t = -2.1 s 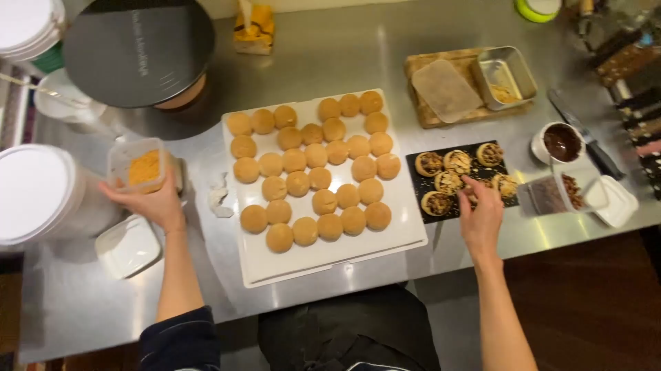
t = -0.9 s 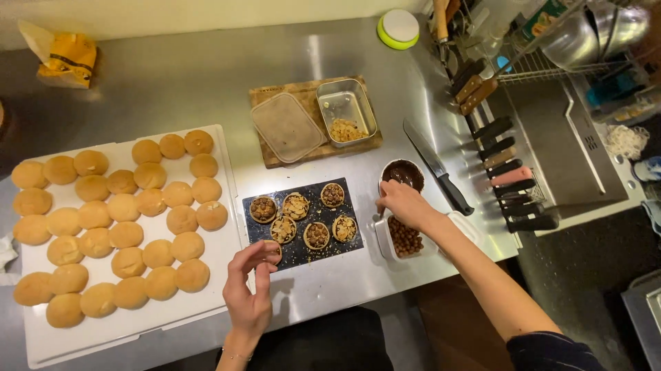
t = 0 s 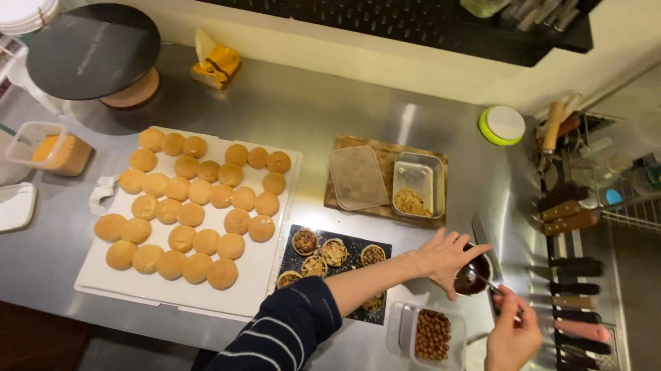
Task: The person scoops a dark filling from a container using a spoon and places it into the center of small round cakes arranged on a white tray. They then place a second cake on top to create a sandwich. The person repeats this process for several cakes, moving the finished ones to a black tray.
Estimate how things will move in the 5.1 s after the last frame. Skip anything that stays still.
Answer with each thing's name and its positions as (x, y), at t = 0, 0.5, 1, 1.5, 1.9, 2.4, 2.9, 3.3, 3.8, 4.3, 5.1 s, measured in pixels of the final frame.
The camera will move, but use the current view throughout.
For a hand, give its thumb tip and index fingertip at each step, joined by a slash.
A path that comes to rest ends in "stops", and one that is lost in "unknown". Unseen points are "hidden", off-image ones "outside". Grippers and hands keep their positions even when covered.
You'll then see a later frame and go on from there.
white cup of melted chocolate: (470, 270) (245, 103) (224, 107) (211, 102) stops
long thin metal spoon: (489, 284) (248, 115) (234, 109) (225, 118) (222, 119) (266, 127) (208, 119) (154, 151) (152, 146) (182, 141) (238, 122)
small round golden cake: (152, 139) (152, 139) (152, 139) (154, 139) (164, 143) (139, 123) (106, 124) (104, 128) (111, 131) (114, 129) (159, 139)
left hand: (452, 303)/(490, 245) (258, 136)/(238, 74) (236, 135)/(229, 89) (148, 140)/(149, 127) (161, 154)/(163, 131) (139, 122)/(138, 115) (89, 114)/(108, 116) (90, 119)/(103, 121) (102, 123)/(108, 122) (113, 124)/(109, 119) (162, 144)/(156, 126)
right hand: (511, 294)/(505, 289) (258, 113)/(252, 115) (235, 104)/(235, 108) (228, 114)/(224, 121) (224, 117)/(220, 122) (285, 144)/(280, 138) (230, 123)/(218, 121) (151, 159)/(145, 156) (151, 152)/(147, 152) (199, 141)/(190, 142) (261, 134)/(254, 132)

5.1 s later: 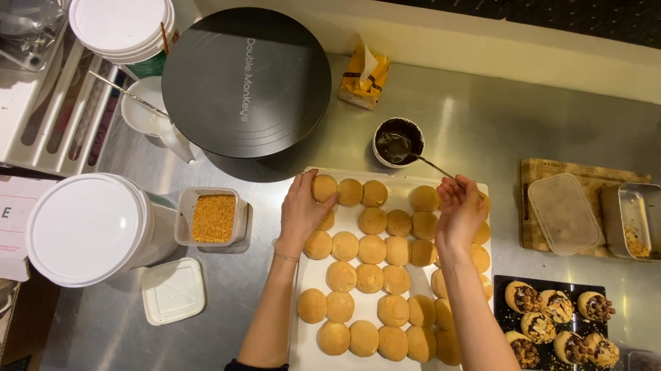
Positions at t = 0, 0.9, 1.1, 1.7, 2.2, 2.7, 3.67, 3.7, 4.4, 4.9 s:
long thin metal spoon: (428, 163) (432, 155) (442, 152) (363, 211) (367, 211) (397, 202) (429, 159) (426, 159) (428, 160) (425, 195)
small round golden cake: (349, 192) (351, 190) (351, 176) (300, 179) (311, 182) (317, 179) (349, 192) stops
small round golden cake: (374, 194) (374, 194) (374, 194) (374, 194) (374, 194) (374, 194) (374, 194) (374, 194) (383, 182) (317, 162)
left hand: (336, 197)/(317, 173) (348, 207)/(355, 182) (359, 195)/(354, 160) (321, 193)/(294, 164) (331, 194)/(304, 163) (335, 196)/(313, 157) (360, 208)/(356, 179) (365, 207)/(359, 179) (397, 197)/(375, 176) (324, 161)/(315, 149)
right hand: (472, 182)/(457, 178) (467, 176)/(455, 168) (472, 181)/(465, 173) (371, 228)/(364, 226) (379, 226)/(371, 223) (430, 210)/(413, 208) (454, 176)/(441, 171) (442, 174)/(432, 169) (461, 183)/(449, 176) (469, 205)/(446, 202)

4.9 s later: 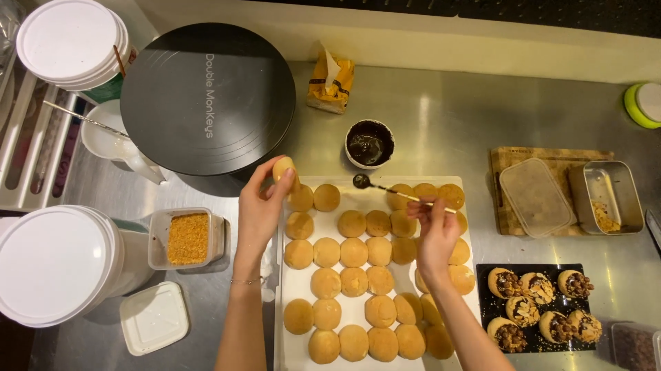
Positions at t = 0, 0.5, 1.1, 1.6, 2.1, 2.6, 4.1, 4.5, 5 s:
long thin metal spoon: (399, 194) (366, 218) (398, 204) (407, 173) (364, 162) (376, 163) (431, 189) (395, 219) (396, 217)
small round golden cake: (285, 172) (297, 181) (324, 177) (356, 194) stops
left hand: (292, 170)/(283, 158) (314, 190)/(287, 163) (343, 188)/(319, 158) (360, 210)/(357, 184) (320, 187)/(315, 176) (302, 188)/(294, 181) (258, 315)/(257, 323) (293, 267)/(305, 246) (328, 239)/(336, 226)
right hand: (441, 200)/(420, 199) (377, 232)/(369, 231) (433, 210)/(416, 209) (442, 197)/(433, 192) (398, 172)/(385, 168) (416, 167)/(399, 164) (473, 196)/(454, 196) (405, 233)/(399, 231) (412, 230)/(402, 228)

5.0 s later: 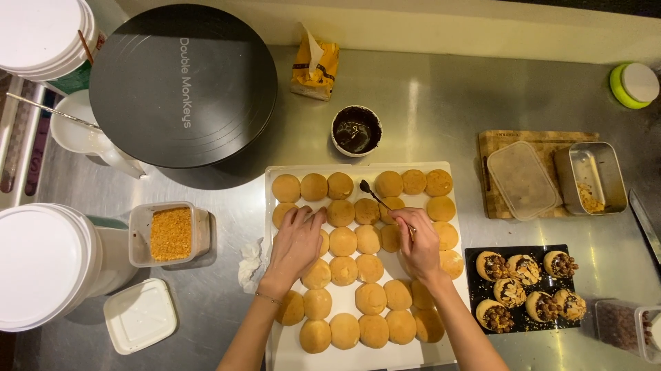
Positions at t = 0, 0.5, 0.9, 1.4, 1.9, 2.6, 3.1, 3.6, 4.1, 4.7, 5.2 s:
long thin metal spoon: (383, 204) (405, 195) (409, 143) (387, 142) (387, 142) (387, 142) (387, 142) (387, 142) (387, 142) (379, 123) (383, 126)
chocolate and hazelnut topped cake: (492, 266) (492, 266) (492, 266) (492, 266) (492, 266) (491, 254) (358, 176) (357, 180) (372, 183) stops
left hand: (317, 229)/(324, 215) (311, 224)/(312, 223) (212, 303)/(190, 281) (314, 299)/(294, 275) (470, 349)/(455, 324) (348, 284)/(337, 268) (340, 174)/(338, 172) (340, 176)/(339, 173) (366, 162)/(367, 160) (390, 191)/(377, 169) (394, 191)/(385, 168)
right hand: (400, 217)/(390, 215) (434, 202)/(420, 204) (446, 152)/(437, 152) (458, 193)/(469, 174) (531, 288)/(542, 256) (480, 269)/(478, 235) (347, 190)/(360, 164) (348, 195)/(366, 173) (413, 176)/(413, 173) (392, 117)/(386, 115) (399, 119)/(389, 119)

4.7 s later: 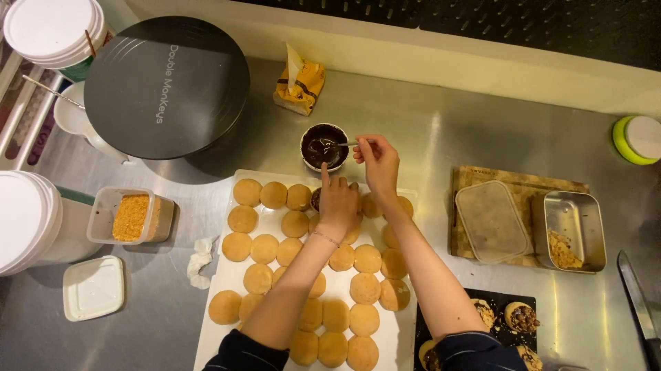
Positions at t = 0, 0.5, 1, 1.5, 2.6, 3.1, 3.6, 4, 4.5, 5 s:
long thin metal spoon: (348, 144) (349, 147) (365, 151) (398, 208) (374, 220) (393, 209) (436, 205) (444, 206) (427, 166) (342, 166)
small round golden cake: (353, 202) (355, 200) (276, 212) (269, 222) (296, 218) (314, 190) (349, 200) stops
small round golden cake: (371, 205) (371, 205) (371, 205) (371, 205) (371, 205) (371, 205) (371, 205) (371, 205) (374, 199) (268, 270)
left hand: (360, 213)/(351, 189) (360, 213)/(353, 189) (268, 210)/(272, 200) (268, 224)/(260, 204) (314, 230)/(285, 204) (334, 202)/(309, 167) (353, 211)/(353, 189) (372, 215)/(359, 191) (384, 218)/(381, 185) (268, 272)/(265, 255)
right hand: (362, 140)/(357, 137) (367, 143)/(359, 141) (388, 167)/(384, 164) (443, 218)/(430, 216) (396, 235)/(387, 230) (437, 223)/(426, 220) (474, 235)/(464, 230) (486, 236)/(474, 230) (475, 186)/(459, 179) (356, 165)/(347, 166)

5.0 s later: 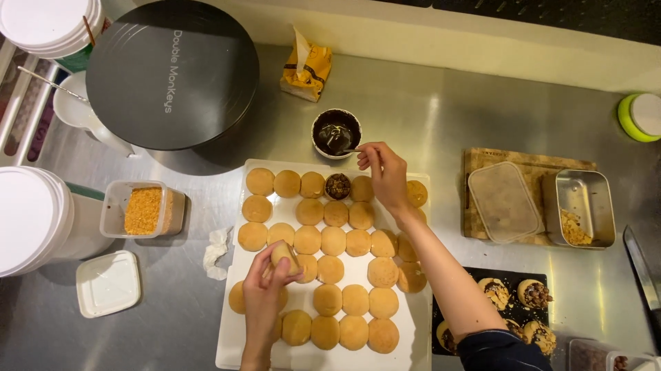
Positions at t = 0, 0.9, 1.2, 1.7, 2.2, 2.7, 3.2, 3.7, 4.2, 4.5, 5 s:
long thin metal spoon: (354, 150) (436, 196) (403, 209) (406, 206) (433, 201) (429, 190) (456, 197) (477, 200) (449, 209) (431, 212) (427, 210)
small round golden cake: (284, 258) (315, 259) (323, 258) (333, 255) (350, 230) (378, 188) (379, 190) (384, 191) (391, 192) stops
small round golden cake: (415, 193) (415, 193) (415, 193) (415, 193) (415, 193) (415, 193) (415, 193) (414, 194) (409, 171) (394, 170) (397, 174)
left hand: (286, 259)/(281, 243) (316, 264)/(310, 239) (325, 265)/(315, 236) (340, 266)/(328, 238) (365, 248)/(342, 214) (384, 206)/(379, 169) (377, 204)/(381, 179) (420, 207)/(404, 179) (419, 178)/(392, 156) (406, 175)/(373, 154) (410, 181)/(378, 158)
right hand: (368, 150)/(358, 151) (479, 205)/(464, 204) (422, 231)/(415, 224) (429, 226)/(419, 221) (473, 212)/(457, 212) (448, 220)/(445, 213) (486, 225)/(479, 219) (526, 227)/(511, 222) (481, 227)/(466, 224) (455, 229)/(443, 225) (448, 225)/(437, 221)

